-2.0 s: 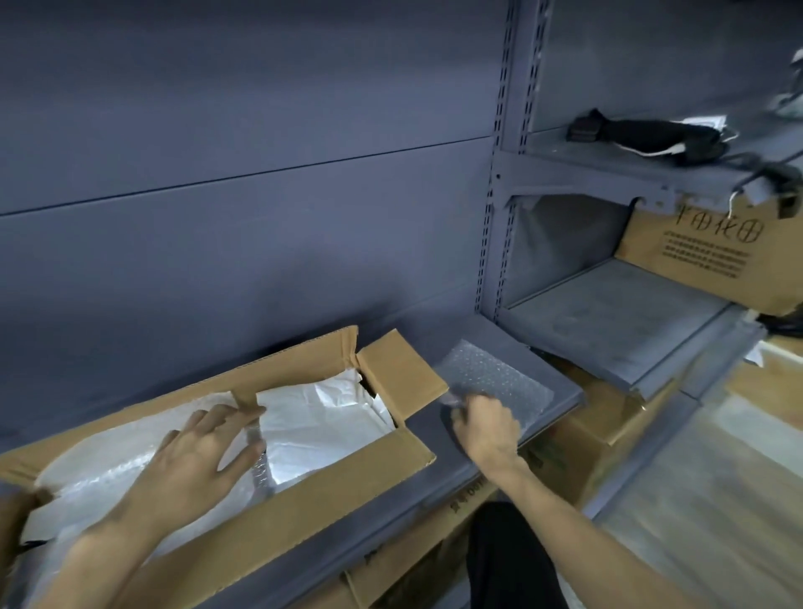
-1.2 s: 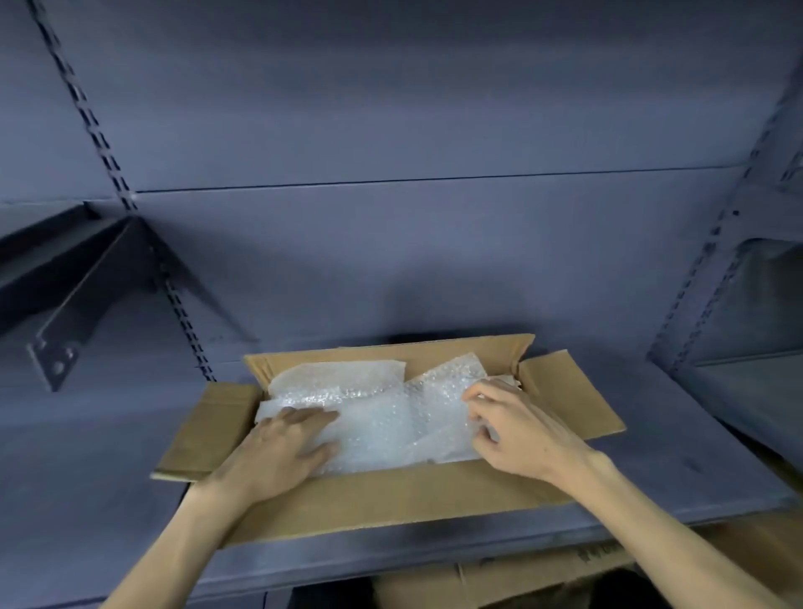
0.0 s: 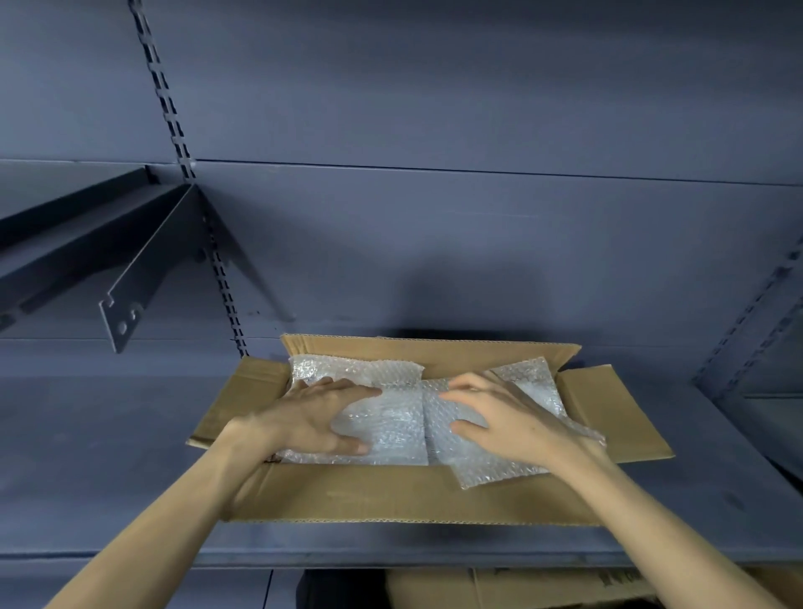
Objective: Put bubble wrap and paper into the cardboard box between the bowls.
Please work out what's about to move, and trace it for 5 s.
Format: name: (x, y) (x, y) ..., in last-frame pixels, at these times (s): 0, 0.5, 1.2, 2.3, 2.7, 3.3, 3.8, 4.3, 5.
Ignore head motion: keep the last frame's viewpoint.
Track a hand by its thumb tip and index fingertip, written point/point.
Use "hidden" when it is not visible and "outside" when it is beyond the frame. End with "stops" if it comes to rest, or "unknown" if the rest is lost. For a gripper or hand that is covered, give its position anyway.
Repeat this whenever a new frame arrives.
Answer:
left hand: (369, 445)/(380, 387) (335, 427)/(349, 404) (263, 451)/(316, 439) (341, 411)/(342, 399) (343, 446)/(368, 400) (331, 398)/(332, 365) (299, 378)/(284, 358) (290, 375)/(297, 374) (295, 357)/(290, 364)
right hand: (450, 419)/(437, 388) (366, 436)/(357, 412) (446, 447)/(375, 445) (389, 405)/(381, 395) (389, 443)/(367, 385) (400, 383)/(406, 366) (415, 377)/(416, 370) (428, 384)/(418, 376) (422, 376)/(421, 374)

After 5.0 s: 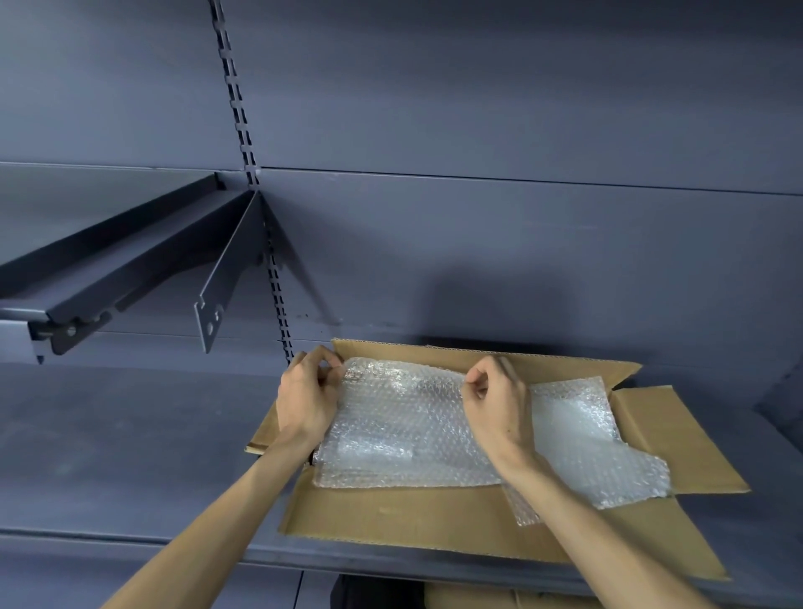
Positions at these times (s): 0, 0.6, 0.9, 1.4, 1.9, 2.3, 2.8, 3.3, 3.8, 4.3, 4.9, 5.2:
clear bubble wrap sheet: (405, 424) (405, 425) (403, 423) (396, 425) (398, 428) (399, 429) (396, 435) (400, 439) (400, 439) (401, 437) (389, 433) (389, 433)
left hand: (344, 362)/(339, 368) (406, 439)/(413, 399) (385, 456)/(413, 387) (356, 463)/(394, 380) (356, 463)/(397, 377) (362, 460)/(399, 384) (363, 472)/(399, 391) (352, 458)/(406, 389) (337, 446)/(396, 390) (362, 464)/(400, 396) (503, 381)/(492, 371) (496, 391)/(493, 365)
right hand: (471, 388)/(471, 386) (429, 405)/(422, 379) (427, 458)/(409, 379) (424, 469)/(413, 377) (421, 476)/(416, 389) (420, 472)/(416, 386) (422, 474)/(413, 393) (426, 481)/(412, 379) (452, 469)/(423, 382) (457, 476)/(416, 379) (585, 414)/(569, 391) (587, 416)/(579, 393)

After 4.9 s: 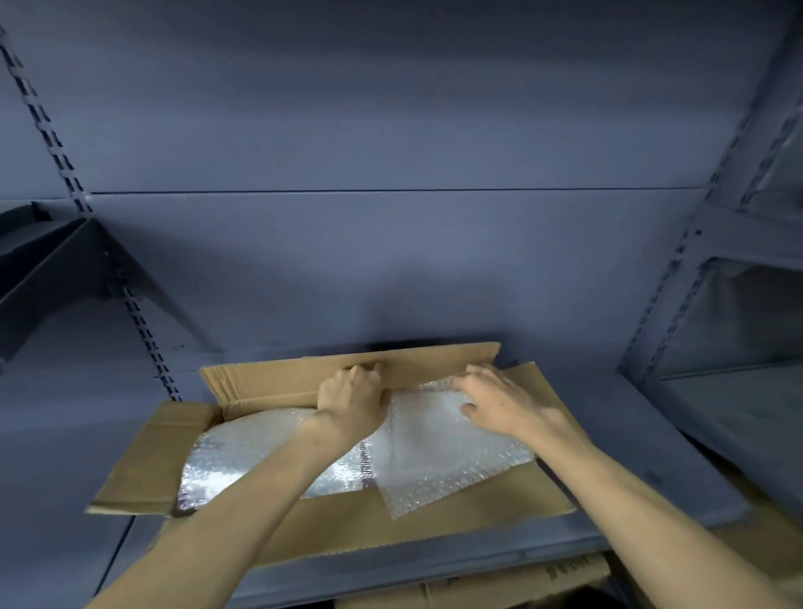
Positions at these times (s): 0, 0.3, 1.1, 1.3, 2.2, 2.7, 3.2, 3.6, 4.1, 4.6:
clear bubble wrap sheet: (448, 443) (443, 444) (436, 429) (429, 431) (436, 433) stops
left hand: (386, 383)/(377, 375) (382, 393)/(378, 369) (379, 371)/(373, 369) (391, 377)/(380, 361) (404, 474)/(405, 383) (408, 482)/(408, 391) (414, 470)/(405, 401) (412, 463)/(409, 398) (398, 472)/(406, 411) (405, 467)/(412, 401)
right hand: (465, 401)/(452, 383) (466, 403)/(460, 383) (453, 411)/(449, 392) (447, 423)/(434, 385) (461, 460)/(435, 389) (470, 465)/(442, 395) (489, 461)/(448, 404) (475, 449)/(438, 390) (484, 450)/(439, 384) (461, 465)/(437, 388)

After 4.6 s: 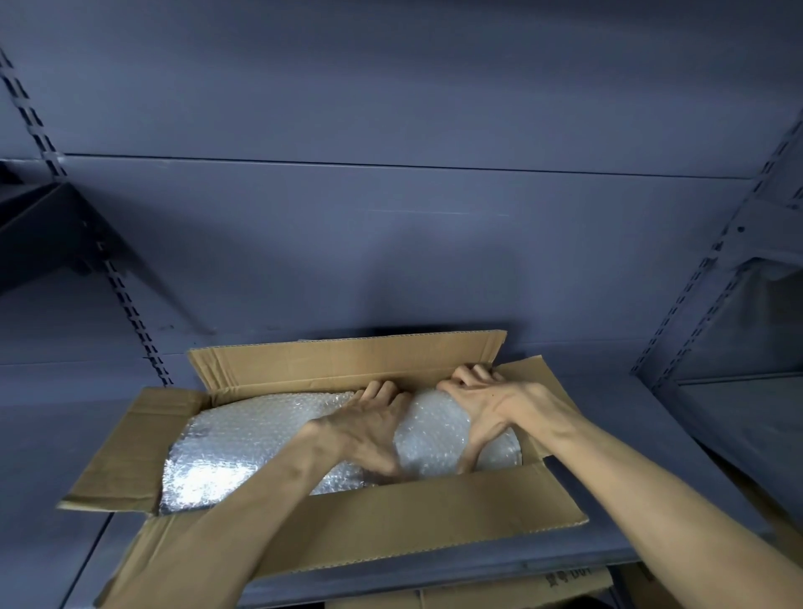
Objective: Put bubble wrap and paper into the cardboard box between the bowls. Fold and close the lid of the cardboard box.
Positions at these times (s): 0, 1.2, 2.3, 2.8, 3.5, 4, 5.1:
clear bubble wrap sheet: (440, 434) (441, 436) (426, 443) stops
left hand: (403, 469)/(413, 397) (421, 478)/(413, 382) (301, 464)/(313, 403) (298, 461)/(308, 401) (417, 415)/(416, 374) (420, 394)/(411, 344) (166, 420)/(122, 382)
right hand: (464, 471)/(441, 384) (438, 470)/(428, 379) (315, 458)/(320, 392) (325, 443)/(325, 393) (534, 400)/(542, 368) (534, 366)/(517, 365) (455, 375)/(463, 349)

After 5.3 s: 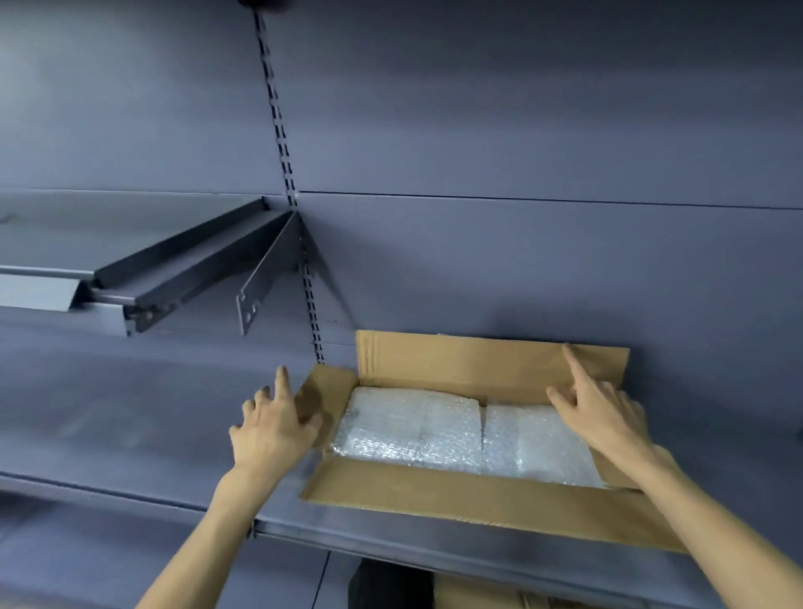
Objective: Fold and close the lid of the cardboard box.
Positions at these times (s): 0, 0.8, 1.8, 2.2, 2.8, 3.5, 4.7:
left hand: (320, 410)/(278, 368) (361, 413)/(388, 399) (402, 414)/(390, 420) (416, 363)/(394, 390) (425, 399)/(410, 373) (427, 416)/(426, 384) (452, 421)/(440, 383)
right hand: (551, 385)/(568, 342) (567, 390)/(574, 340) (569, 448)/(582, 424) (535, 518)/(527, 451) (511, 422)/(522, 377) (509, 429)/(521, 388) (515, 426)/(538, 391)

